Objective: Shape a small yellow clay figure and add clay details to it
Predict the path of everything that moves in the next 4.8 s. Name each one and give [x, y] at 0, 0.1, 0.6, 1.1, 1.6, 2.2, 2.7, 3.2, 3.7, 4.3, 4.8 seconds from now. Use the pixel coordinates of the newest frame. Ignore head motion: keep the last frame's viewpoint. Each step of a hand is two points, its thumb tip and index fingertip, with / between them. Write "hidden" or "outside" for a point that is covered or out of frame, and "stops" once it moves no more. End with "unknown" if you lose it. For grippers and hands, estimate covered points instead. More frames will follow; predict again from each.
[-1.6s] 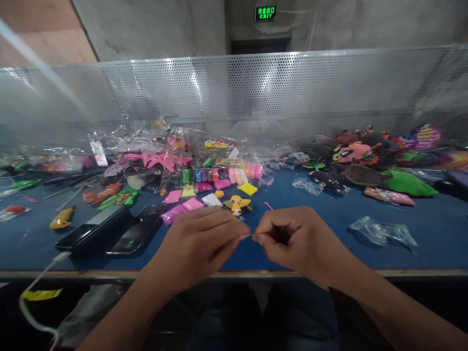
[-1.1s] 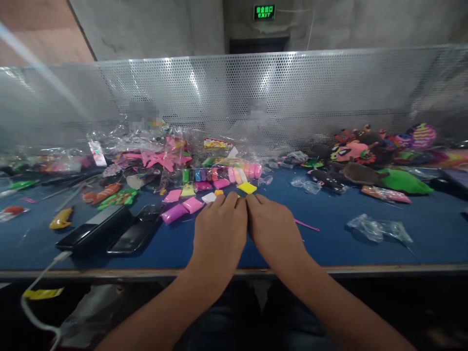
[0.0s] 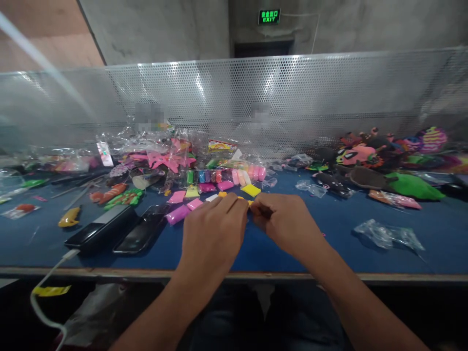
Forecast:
tiny piece of modeling clay: [249, 203] [249, 206] [247, 226] [251, 226] [255, 225] [251, 215] [248, 192] [246, 176] [255, 191] [257, 259] hidden
left hand: [239, 208]/[242, 212] [239, 208]/[243, 212] [249, 222]/[245, 225] [238, 205]/[242, 212] [253, 213]/[248, 221] [252, 210]/[249, 216] [238, 199]/[242, 202] [243, 178]/[252, 172] [246, 199]/[255, 192] [256, 248]/[251, 256] [233, 191]/[239, 196]
right hand: [258, 212]/[259, 220] [257, 211]/[253, 216] [255, 233]/[260, 243] [252, 211]/[253, 216] [256, 220]/[259, 231] [251, 215]/[256, 224] [254, 199]/[249, 200] [254, 173]/[251, 178] [261, 193]/[262, 206] [265, 268]/[267, 283] [248, 191]/[242, 192]

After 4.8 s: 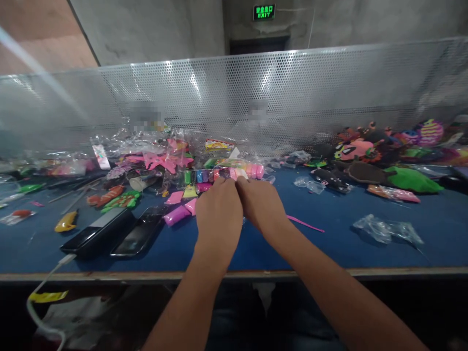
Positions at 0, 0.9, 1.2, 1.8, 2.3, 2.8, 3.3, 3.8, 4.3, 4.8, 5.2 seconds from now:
tiny piece of modeling clay: hidden hidden hidden [238, 216] [242, 233] [246, 239] [252, 245] [250, 234] [248, 232] [250, 241] [250, 233]
left hand: [230, 190]/[236, 194] [230, 200]/[236, 204] [229, 192]/[236, 195] [240, 213]/[235, 214] [238, 224]/[241, 230] [240, 232]/[244, 234] [242, 240]/[245, 243] [237, 233]/[243, 234] [237, 231]/[243, 231] [236, 240]/[243, 244] [234, 241]/[245, 237]
right hand: [245, 190]/[240, 191] [246, 205]/[246, 209] [242, 196]/[239, 198] [236, 224]/[240, 228] [242, 244]/[239, 254] [250, 253]/[243, 268] [257, 255]/[258, 274] [260, 240]/[261, 254] [259, 238]/[260, 258] [260, 253]/[253, 269] [262, 244]/[262, 260]

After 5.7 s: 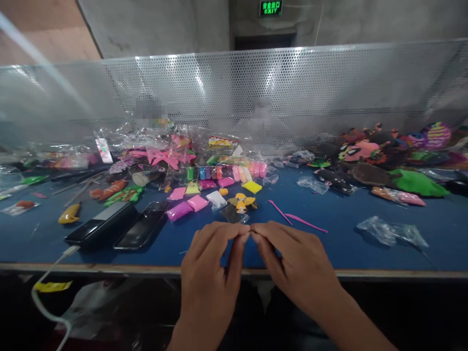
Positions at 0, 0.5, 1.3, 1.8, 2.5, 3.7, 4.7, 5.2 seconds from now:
tiny piece of modeling clay: [249, 230] [260, 247] [265, 257] [265, 262] [265, 257] [267, 255] [258, 252] [253, 177]
left hand: [243, 238]/[250, 234] [245, 251]/[255, 247] [250, 259]/[259, 254] [259, 263]/[251, 264] [252, 263]/[253, 272] [252, 250]/[261, 255] [249, 255]/[254, 256] [249, 183]/[252, 184]
right hand: [259, 236]/[248, 235] [270, 256]/[257, 260] [263, 253]/[269, 285] [271, 263]/[282, 290] [293, 271]/[278, 279] [280, 265]/[270, 282] [277, 263]/[259, 254] [260, 185]/[258, 186]

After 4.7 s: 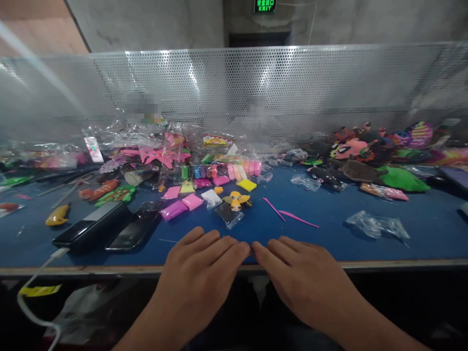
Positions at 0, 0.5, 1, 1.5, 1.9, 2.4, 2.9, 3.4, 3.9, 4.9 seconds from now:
tiny piece of modeling clay: [251, 248] [246, 176] [247, 173] [247, 175] [248, 175] [248, 177] [247, 177] [250, 175] [246, 176] [254, 170]
left hand: [241, 251]/[246, 252] [243, 181]/[246, 182] [244, 175]/[246, 178] [245, 175]/[247, 178] [245, 176]/[247, 178] [247, 176]/[247, 179] [254, 178]/[259, 172] [247, 176]/[249, 178] [244, 177]/[245, 179] [258, 170]/[261, 164]
right hand: [269, 257]/[252, 250] [254, 183]/[252, 184] [251, 182]/[248, 184] [253, 181]/[247, 185] [252, 180]/[247, 188] [253, 181]/[253, 181] [260, 174]/[260, 175] [252, 181]/[252, 183] [251, 184]/[252, 189] [259, 170]/[259, 176]

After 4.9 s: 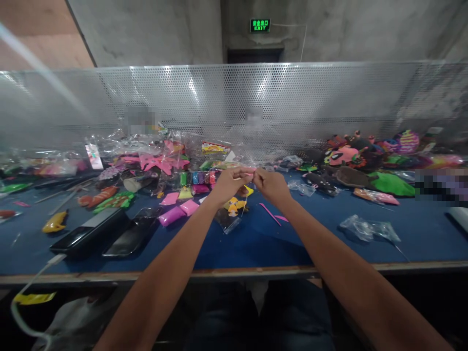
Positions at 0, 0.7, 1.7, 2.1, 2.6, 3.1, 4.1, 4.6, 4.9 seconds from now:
left hand: [254, 177]/[256, 171] [248, 177]/[250, 177] [248, 185]/[247, 188] [245, 184]/[245, 186] [246, 186]/[247, 188] [244, 185]/[247, 187] [243, 176]/[243, 175] [246, 178]/[245, 180] [244, 179]/[246, 180]
right hand: [255, 176]/[255, 182] [253, 180]/[252, 186] [252, 187]/[253, 195] [252, 187]/[248, 194] [252, 186]/[249, 191] [251, 186]/[248, 190] [250, 180]/[247, 186] stops

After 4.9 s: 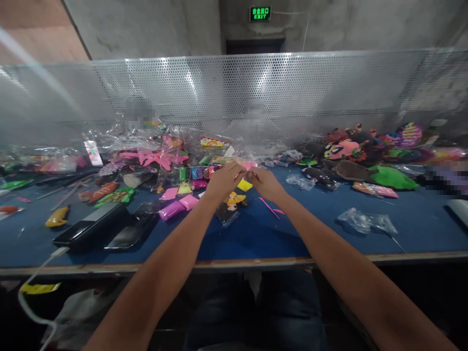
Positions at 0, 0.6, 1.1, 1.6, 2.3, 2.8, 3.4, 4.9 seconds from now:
tiny piece of modeling clay: [247, 171] [247, 163] [247, 162] [229, 154] [245, 169] stops
left hand: [243, 173]/[244, 174] [244, 165]/[242, 167] [245, 160]/[244, 164] [228, 148]/[228, 154] [245, 167]/[243, 172] [248, 176]/[243, 178] [249, 172]/[244, 177] [248, 171]/[243, 178]
right hand: [249, 174]/[247, 180] [251, 168]/[248, 170] [248, 165]/[245, 169] [245, 173]/[240, 170] [244, 167]/[246, 171] [246, 177]/[249, 179] stops

